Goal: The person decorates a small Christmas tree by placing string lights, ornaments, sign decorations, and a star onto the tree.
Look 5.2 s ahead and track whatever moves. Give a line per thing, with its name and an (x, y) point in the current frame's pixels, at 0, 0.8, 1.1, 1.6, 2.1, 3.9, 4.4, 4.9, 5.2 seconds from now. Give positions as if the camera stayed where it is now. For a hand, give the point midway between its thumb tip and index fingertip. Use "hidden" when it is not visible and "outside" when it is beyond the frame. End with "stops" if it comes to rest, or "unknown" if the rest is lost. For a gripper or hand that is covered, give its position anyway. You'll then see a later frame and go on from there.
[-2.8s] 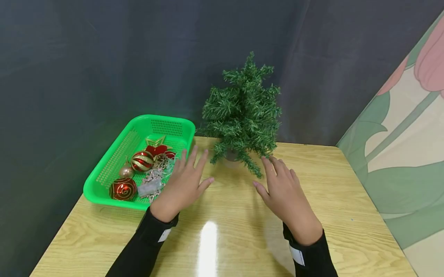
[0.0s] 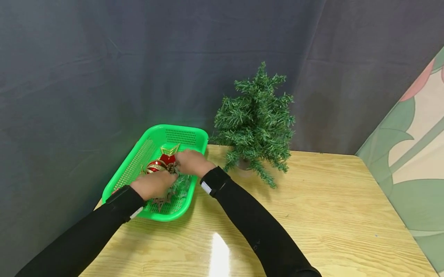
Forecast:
clear string lights with battery box: (178, 178) (179, 150) (187, 149) (223, 162) (261, 165) (282, 186) (290, 176) (336, 182) (326, 188)
left hand: (174, 188) (172, 149) (191, 148) (210, 157) (241, 157) (243, 155) (233, 148) (221, 142) (226, 144)
right hand: (183, 167) (182, 137) (183, 130) (212, 130) (242, 154) (320, 191) (353, 193) unknown

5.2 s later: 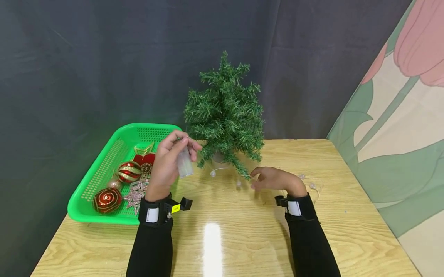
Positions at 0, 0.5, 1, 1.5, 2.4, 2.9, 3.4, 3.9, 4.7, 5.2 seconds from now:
clear string lights with battery box: (239, 182) (241, 169) (255, 155) (263, 147) (262, 149) (267, 148) (271, 146) (276, 144) (271, 141) (273, 146)
left hand: (194, 140) (195, 153) (212, 166) (212, 167) (220, 175) (213, 168) (211, 167) (212, 163) (211, 163) (236, 182)
right hand: (257, 181) (295, 153) (312, 137) (318, 129) (329, 136) (329, 135) (329, 130) (340, 132) (297, 130) (289, 132)

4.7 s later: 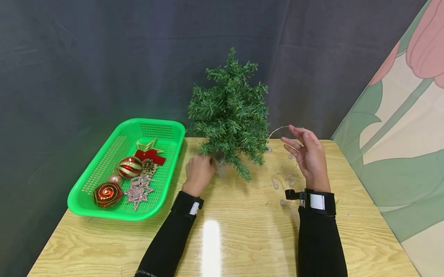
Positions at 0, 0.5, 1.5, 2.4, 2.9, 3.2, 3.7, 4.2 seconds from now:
clear string lights with battery box: (276, 142) (279, 147) (278, 161) (257, 167) (255, 167) (250, 162) (239, 151) (237, 136)
left hand: (214, 164) (240, 184) (276, 194) (254, 165) (252, 175) (232, 173) (203, 150) (199, 132)
right hand: (303, 131) (296, 133) (292, 135) (272, 161) (274, 166) (297, 155) (301, 160) (299, 147)

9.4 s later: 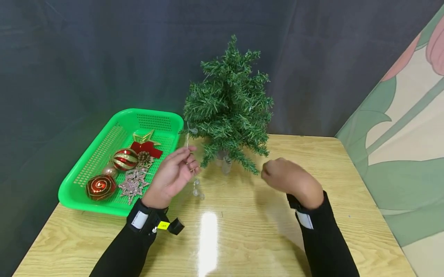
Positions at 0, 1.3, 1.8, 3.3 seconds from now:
clear string lights with battery box: (190, 146) (232, 149) (228, 149) (243, 130)
left hand: (196, 148) (197, 137) (202, 136) (195, 92)

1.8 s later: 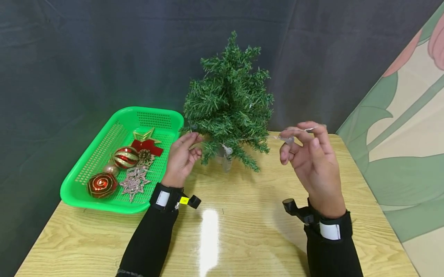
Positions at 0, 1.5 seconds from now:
clear string lights with battery box: (229, 146) (244, 127)
left hand: (202, 134) (195, 89)
right hand: (309, 132) (285, 78)

